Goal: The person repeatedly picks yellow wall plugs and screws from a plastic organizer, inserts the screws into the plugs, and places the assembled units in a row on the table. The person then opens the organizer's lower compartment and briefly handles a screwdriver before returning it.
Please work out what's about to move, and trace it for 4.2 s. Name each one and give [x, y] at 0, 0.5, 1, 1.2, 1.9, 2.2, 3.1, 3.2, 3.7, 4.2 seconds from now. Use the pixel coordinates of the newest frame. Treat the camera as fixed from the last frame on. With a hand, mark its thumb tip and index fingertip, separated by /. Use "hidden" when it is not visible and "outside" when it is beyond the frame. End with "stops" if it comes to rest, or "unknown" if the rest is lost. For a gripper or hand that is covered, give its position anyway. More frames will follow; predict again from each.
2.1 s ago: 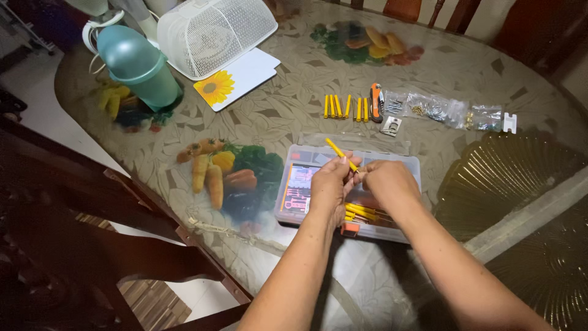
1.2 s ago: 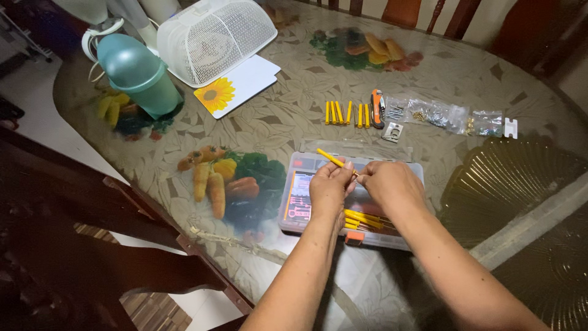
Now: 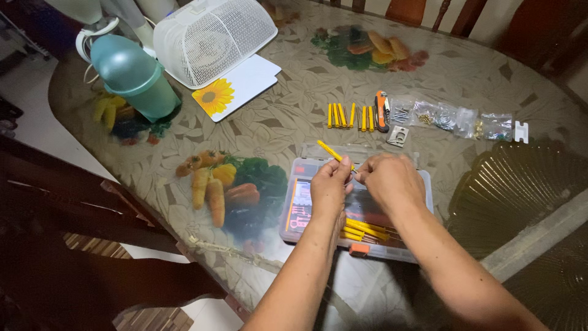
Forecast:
yellow wall plug: [335, 154] [334, 152] [334, 137] [330, 131] [319, 116] [316, 110] [309, 104] stops
long metal screw: [356, 171] [355, 167] [349, 155] [344, 148] [333, 132] [331, 125] [329, 111] [327, 109] [318, 101] [318, 102]
left hand: [347, 158]/[350, 164] [343, 155]/[346, 152] [338, 144]/[339, 141] [335, 137]/[334, 134] [324, 117]/[321, 115] [321, 112]/[318, 110] [310, 109]/[309, 106] [312, 110]/[310, 107] [309, 109]/[305, 105] [305, 108]/[305, 102]
right hand: [359, 177]/[364, 173] [359, 162]/[363, 160] [350, 153]/[353, 154] [342, 148]/[347, 147] [336, 127]/[335, 125] [335, 119]/[335, 122] [333, 111]/[335, 109] [332, 106]/[331, 104] [318, 102]/[318, 101] [317, 102]/[318, 100]

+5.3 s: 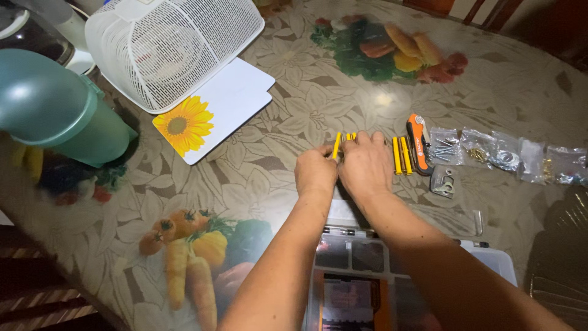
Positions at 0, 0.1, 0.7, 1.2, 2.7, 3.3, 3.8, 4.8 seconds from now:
yellow wall plug: hidden hidden hidden hidden outside outside outside [422, 321]
left hand: [332, 159]/[331, 147] [335, 159]/[333, 148] [340, 167]/[335, 155] [358, 191]/[345, 175] outside outside outside [417, 313]/[398, 290]
right hand: [344, 159]/[345, 150] [342, 161]/[348, 153] [368, 177]/[366, 165] [394, 206]/[385, 188] outside outside outside outside

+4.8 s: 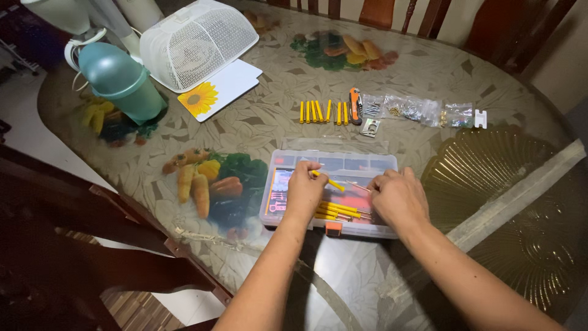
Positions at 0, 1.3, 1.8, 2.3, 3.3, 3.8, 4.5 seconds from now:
yellow wall plug: [329, 181] [296, 129] [299, 122] [290, 114] [289, 111] [296, 114] [297, 113]
long metal screw: [361, 188] [296, 123] [297, 114] [291, 109] [290, 100] [293, 103] hidden
left hand: [326, 175]/[316, 165] [296, 126]/[296, 126] [295, 118]/[293, 115] [288, 110]/[283, 106] [286, 105]/[281, 103] [287, 106]/[289, 101] [298, 113]/[293, 99]
right hand: [375, 193]/[374, 189] [301, 135]/[300, 133] [299, 123]/[298, 122] [297, 114]/[296, 113] [291, 109]/[291, 107] [307, 95]/[304, 90] [325, 112]/[321, 109]

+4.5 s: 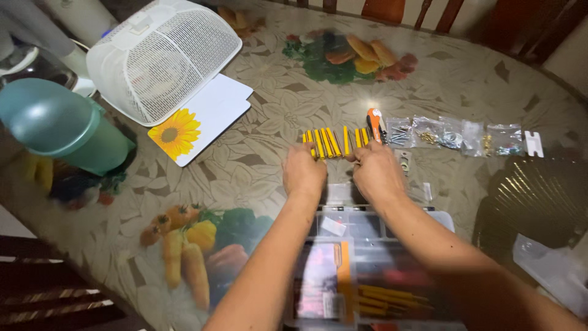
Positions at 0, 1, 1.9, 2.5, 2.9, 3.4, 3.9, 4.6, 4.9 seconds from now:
left hand: [320, 163]/[311, 143] [391, 290]/[392, 261] outside/[378, 316] outside/[372, 325] outside/[375, 327] outside outside/[360, 319] outside/[355, 316] outside/[356, 313]
right hand: [359, 165]/[352, 159] [409, 286]/[403, 272] [409, 316]/[410, 302] outside/[397, 299] outside/[396, 295] [397, 330]/[400, 295] [408, 300]/[403, 286] [407, 305]/[405, 292] [409, 304]/[407, 294]

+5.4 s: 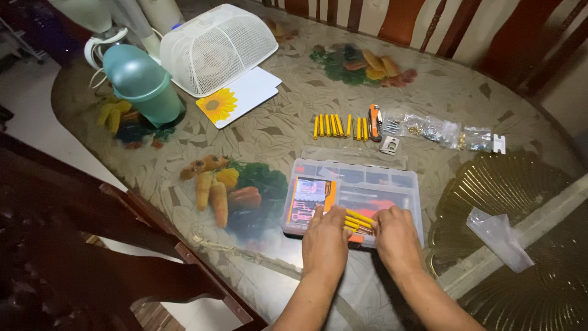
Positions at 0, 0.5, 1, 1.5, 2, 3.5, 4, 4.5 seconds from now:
yellow wall plug: [360, 217] [359, 195] [362, 194] [358, 178] [355, 182] [304, 124] [301, 121] [299, 116]
long metal screw: hidden hidden [378, 214] [378, 199] [378, 202] [318, 132] [307, 118] [309, 114]
left hand: [347, 236]/[341, 210] [367, 199]/[365, 194] [372, 200]/[369, 195] [375, 190]/[369, 184] [370, 189]/[364, 183] [305, 138]/[305, 136] [300, 131]/[294, 130] [297, 123]/[292, 121]
right hand: [375, 223]/[377, 220] [378, 211]/[378, 204] [377, 220]/[377, 220] [379, 210]/[383, 210] [390, 210]/[387, 206] [321, 140]/[324, 139] [315, 126]/[319, 124] [311, 114]/[316, 114]

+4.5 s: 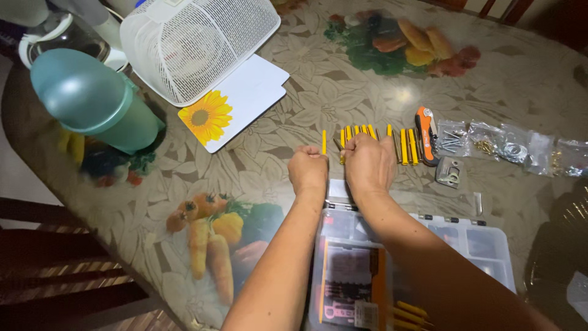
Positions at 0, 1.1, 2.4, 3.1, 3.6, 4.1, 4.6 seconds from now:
yellow wall plug: [412, 308] [412, 308] [412, 308] [412, 308] [412, 308] [425, 304] [418, 267]
left hand: [323, 156]/[315, 151] [331, 154]/[325, 147] [364, 198]/[344, 177] [430, 300]/[415, 268] [449, 327]/[436, 298] outside/[442, 309] [446, 318]/[398, 278]
right hand: [346, 150]/[353, 149] [351, 157]/[355, 149] [392, 217]/[392, 199] [453, 306]/[447, 284] outside outside [476, 330]/[482, 319]

